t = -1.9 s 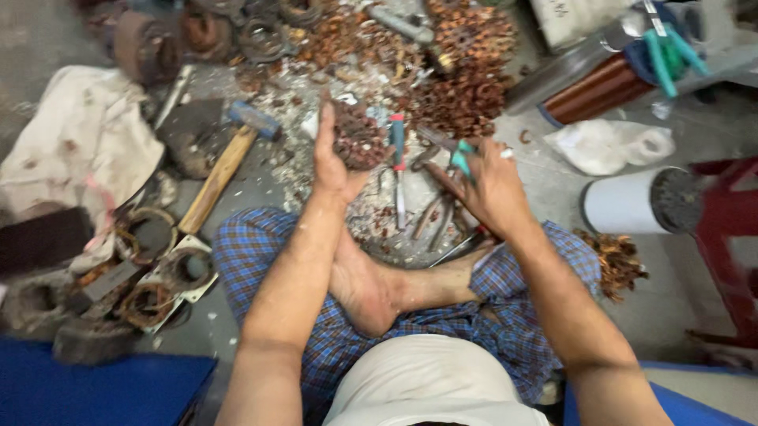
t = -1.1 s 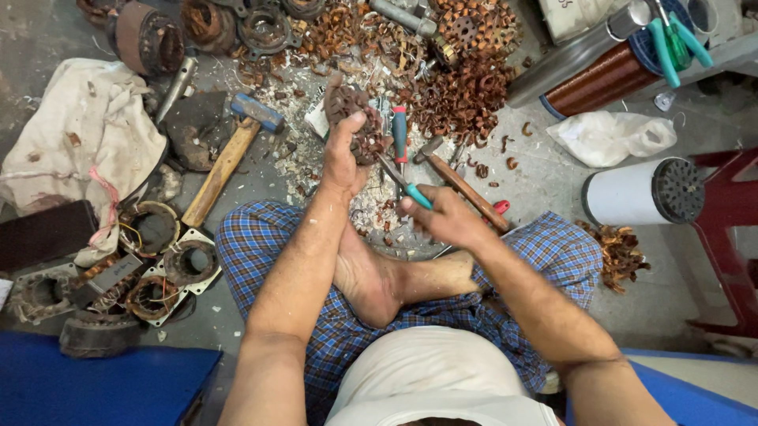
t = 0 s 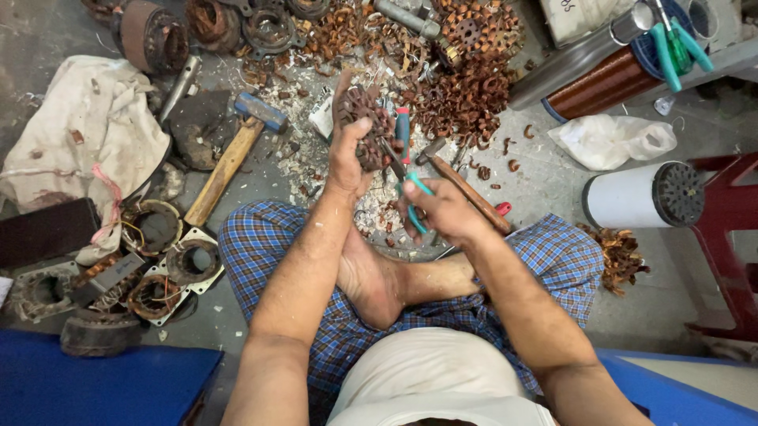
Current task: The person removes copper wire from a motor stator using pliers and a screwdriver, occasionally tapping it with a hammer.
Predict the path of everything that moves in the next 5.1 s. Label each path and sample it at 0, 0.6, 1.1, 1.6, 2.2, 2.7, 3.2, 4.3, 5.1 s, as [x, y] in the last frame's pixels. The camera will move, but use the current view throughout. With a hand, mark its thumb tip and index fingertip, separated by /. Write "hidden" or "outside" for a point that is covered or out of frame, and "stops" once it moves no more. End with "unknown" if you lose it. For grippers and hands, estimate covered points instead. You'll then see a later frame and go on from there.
teal-handled needle-nose pliers: [407, 183] [437, 189] [530, 99] [432, 167] [402, 185] [398, 178] [454, 157] [417, 167] [405, 183]
left hand: [365, 126]/[344, 75] [349, 113]/[362, 80] [328, 99]/[370, 94] [312, 98]/[356, 88] [350, 110]/[358, 96] [357, 117]/[330, 84] [339, 108]/[369, 88] [339, 114]/[337, 81] [363, 121]/[366, 94]
right hand: [403, 186]/[403, 209] [445, 197]/[439, 219] [535, 114]/[538, 104] [447, 184]/[439, 166] [399, 205]/[411, 207] [389, 197]/[404, 198] [455, 166]/[445, 182] [435, 184]/[427, 166] [405, 204]/[409, 209]

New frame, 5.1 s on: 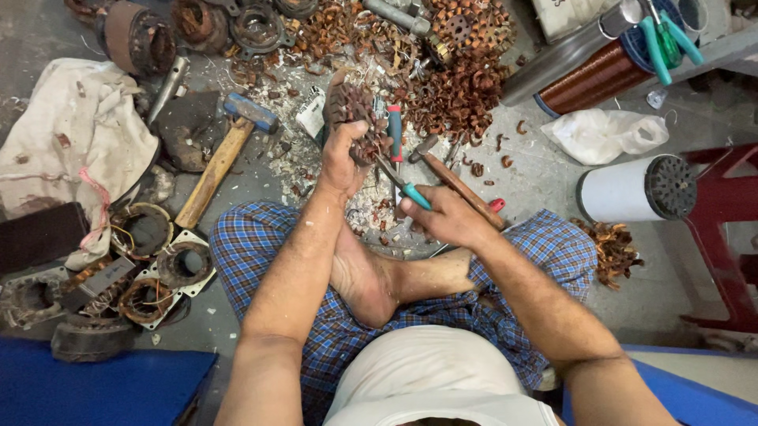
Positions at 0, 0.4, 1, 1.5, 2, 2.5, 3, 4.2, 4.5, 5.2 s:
teal-handled needle-nose pliers: [404, 186] [410, 177] [399, 182] [490, 140] [512, 102] [411, 170] [403, 182] [395, 179] [426, 179] [512, 107]
left hand: [362, 124]/[365, 97] [360, 124]/[331, 85] [367, 126]/[327, 81] [321, 114]/[336, 89] [313, 106]/[330, 86] [323, 106]/[330, 83] [349, 119]/[331, 78] [366, 125]/[323, 80] [338, 109]/[371, 94] [307, 100]/[334, 81]
right hand: [405, 206]/[408, 211] [421, 199]/[428, 184] [389, 192]/[397, 203] [480, 154]/[485, 148] [514, 139]/[525, 121] [433, 184]/[422, 170] [406, 196]/[414, 189] [387, 190]/[400, 197] [429, 182]/[425, 198] [515, 134]/[520, 118]

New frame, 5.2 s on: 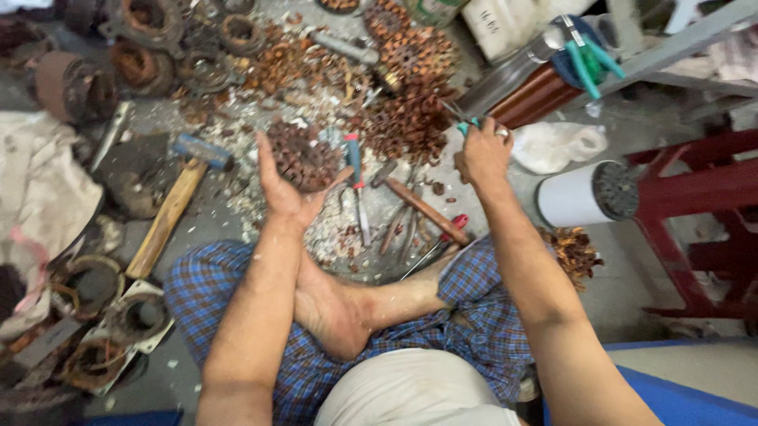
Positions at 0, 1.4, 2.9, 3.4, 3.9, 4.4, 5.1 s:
round motor stator with copper windings: [304, 160] [300, 159] [328, 165] [322, 168] [317, 160] [301, 160] [309, 158]
teal-handled needle-nose pliers: [463, 122] [357, 213] [358, 220] [408, 209] [472, 113] [461, 128] [363, 198]
left hand: [255, 141]/[284, 117] [306, 150]/[272, 119] [313, 165]/[327, 120] [300, 146]/[317, 130] [272, 135]/[318, 129] [247, 143]/[293, 116] [268, 134]/[315, 122]
right hand: [470, 147]/[472, 131] [351, 228]/[368, 235] [376, 221]/[374, 241] [422, 213]/[420, 234] [483, 135]/[482, 127] [472, 150]/[471, 137] [367, 216]/[379, 200]

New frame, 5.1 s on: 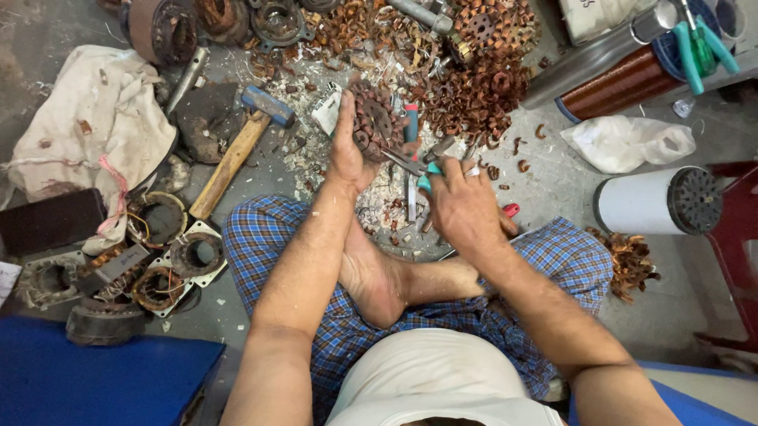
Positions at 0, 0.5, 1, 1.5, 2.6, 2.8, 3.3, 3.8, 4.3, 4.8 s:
round motor stator with copper windings: [374, 123] [377, 120] [369, 118] [366, 125] [364, 120] [368, 119] [366, 116] [359, 135] [329, 117] [279, 112]
teal-handled needle-nose pliers: [420, 173] [397, 199] [547, 103] [524, 118] [407, 177] [406, 179] [491, 155] [534, 115] [492, 159] [489, 165]
left hand: [341, 92]/[386, 87] [337, 112]/[365, 71] [331, 105]/[357, 77] [326, 96]/[364, 90] [366, 115]/[340, 78] [367, 116]/[343, 74] [326, 93]/[342, 72] [348, 122]/[333, 89] [307, 104]/[290, 92] [238, 104]/[239, 86]
right hand: [422, 192]/[437, 177] [419, 200]/[413, 231] [530, 127]/[528, 127] [524, 142]/[528, 124] [403, 196]/[415, 191] [395, 187]/[409, 192] [489, 159]/[478, 174] [539, 144]/[547, 122] [481, 173]/[498, 163] [354, 102]/[327, 51]

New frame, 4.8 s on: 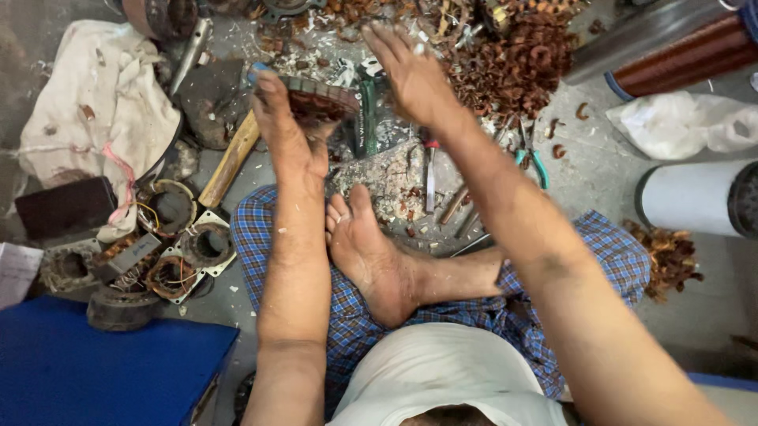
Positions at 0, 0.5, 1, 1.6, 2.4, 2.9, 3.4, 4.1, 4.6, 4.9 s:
round motor stator with copper windings: [310, 97] [267, 76] [352, 90] [383, 115] [405, 109] [418, 105] [395, 92] [389, 112] [395, 114] [398, 118]
grey and red flat screwdriver: [430, 160] [430, 160] [430, 160] [430, 160] [572, 145] [523, 157] [543, 94] [519, 86] [490, 74] [471, 79]
green, white and black packet: [370, 118] [376, 95] [383, 139] [407, 129] stops
left hand: [270, 89]/[270, 66] [217, 79]/[221, 62] [345, 90]/[335, 76] [380, 130]/[369, 97] unknown
right hand: [388, 87]/[364, 30] [383, 91]/[379, 58] [423, 151]/[401, 137] [421, 168]/[446, 133] [502, 149]/[502, 131] [466, 161]/[458, 145] [468, 99]/[484, 83] [449, 90]/[465, 70] [424, 91]/[443, 69] [413, 92]/[429, 73]

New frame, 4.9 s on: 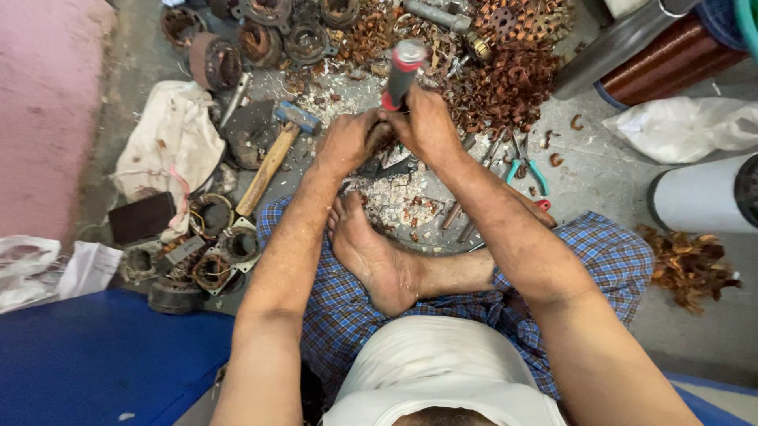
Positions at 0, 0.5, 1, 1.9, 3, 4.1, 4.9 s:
grey and red flat screwdriver: [397, 92] [370, 95] [379, 99] [380, 102] [373, 99] [440, 167] [409, 156]
small hammer with brown wooden handle: [531, 207] [468, 167] [480, 134] [573, 63] [476, 155] [519, 213] [519, 213]
left hand: [386, 128]/[381, 117] [384, 130]/[375, 124] [388, 132]/[376, 124] [385, 132]/[373, 123] [383, 137]/[373, 126] [366, 143]/[377, 125] [357, 145]/[365, 120]
right hand: [381, 112]/[395, 94] [465, 178]/[459, 157] [498, 159]/[499, 142] [568, 125]/[570, 58] [482, 175]/[469, 150] [432, 178]/[448, 160] [408, 167]/[417, 150]

